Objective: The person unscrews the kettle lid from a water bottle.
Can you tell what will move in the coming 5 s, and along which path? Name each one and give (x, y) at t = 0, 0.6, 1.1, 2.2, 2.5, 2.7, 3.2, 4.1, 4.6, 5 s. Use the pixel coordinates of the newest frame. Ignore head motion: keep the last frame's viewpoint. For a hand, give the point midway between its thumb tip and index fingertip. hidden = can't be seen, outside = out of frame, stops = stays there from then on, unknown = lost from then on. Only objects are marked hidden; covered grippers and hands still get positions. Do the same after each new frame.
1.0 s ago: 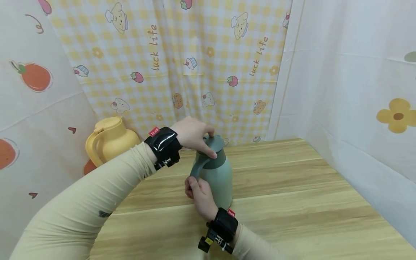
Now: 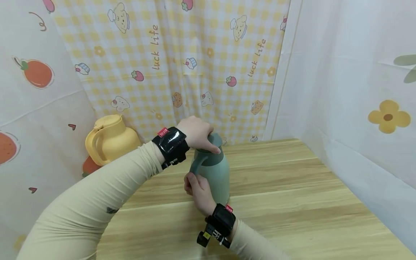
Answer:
left hand: (209, 145) (214, 144) (214, 137) (213, 146) (214, 146) (214, 145) (215, 144) (211, 144) (213, 142) (190, 129)

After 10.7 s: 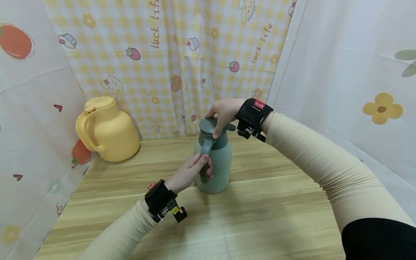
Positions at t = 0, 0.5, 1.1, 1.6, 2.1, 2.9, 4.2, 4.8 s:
green and white screw lid: (212, 126) (211, 127) (211, 127) (212, 126) (214, 121) (245, 111) (245, 171) (244, 178)
right hand: (206, 127) (206, 128) (206, 127) (207, 127) (209, 120) (248, 107) (250, 170) (248, 183)

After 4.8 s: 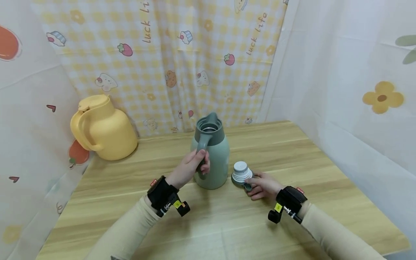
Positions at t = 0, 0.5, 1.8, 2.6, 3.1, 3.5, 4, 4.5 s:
green thermos jug: (210, 155) (210, 152) (182, 156) stops
green and white screw lid: (242, 174) (240, 171) (230, 166) stops
left hand: (203, 157) (194, 153) (179, 158) (169, 175) (179, 162) (183, 159) (180, 162) (177, 160)
right hand: (246, 178) (241, 173) (231, 168) (245, 178) (244, 179) (243, 179) (236, 173) (236, 172)

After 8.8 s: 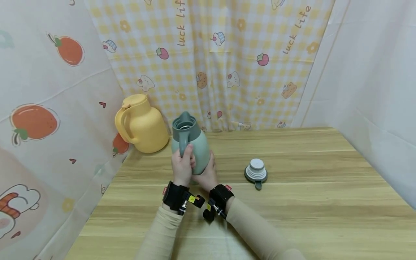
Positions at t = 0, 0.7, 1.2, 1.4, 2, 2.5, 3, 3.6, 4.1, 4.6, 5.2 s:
green thermos jug: (190, 144) (188, 139) (187, 135) (187, 132) (189, 128) (189, 126) (190, 123) (191, 120) (191, 119) (191, 119) (194, 123)
left hand: (187, 153) (184, 147) (181, 140) (181, 138) (181, 132) (182, 128) (183, 124) (184, 121) (184, 120) (185, 119) (190, 120)
right hand: (197, 161) (194, 157) (194, 151) (194, 149) (193, 144) (194, 142) (195, 138) (196, 135) (196, 134) (200, 136) (255, 141)

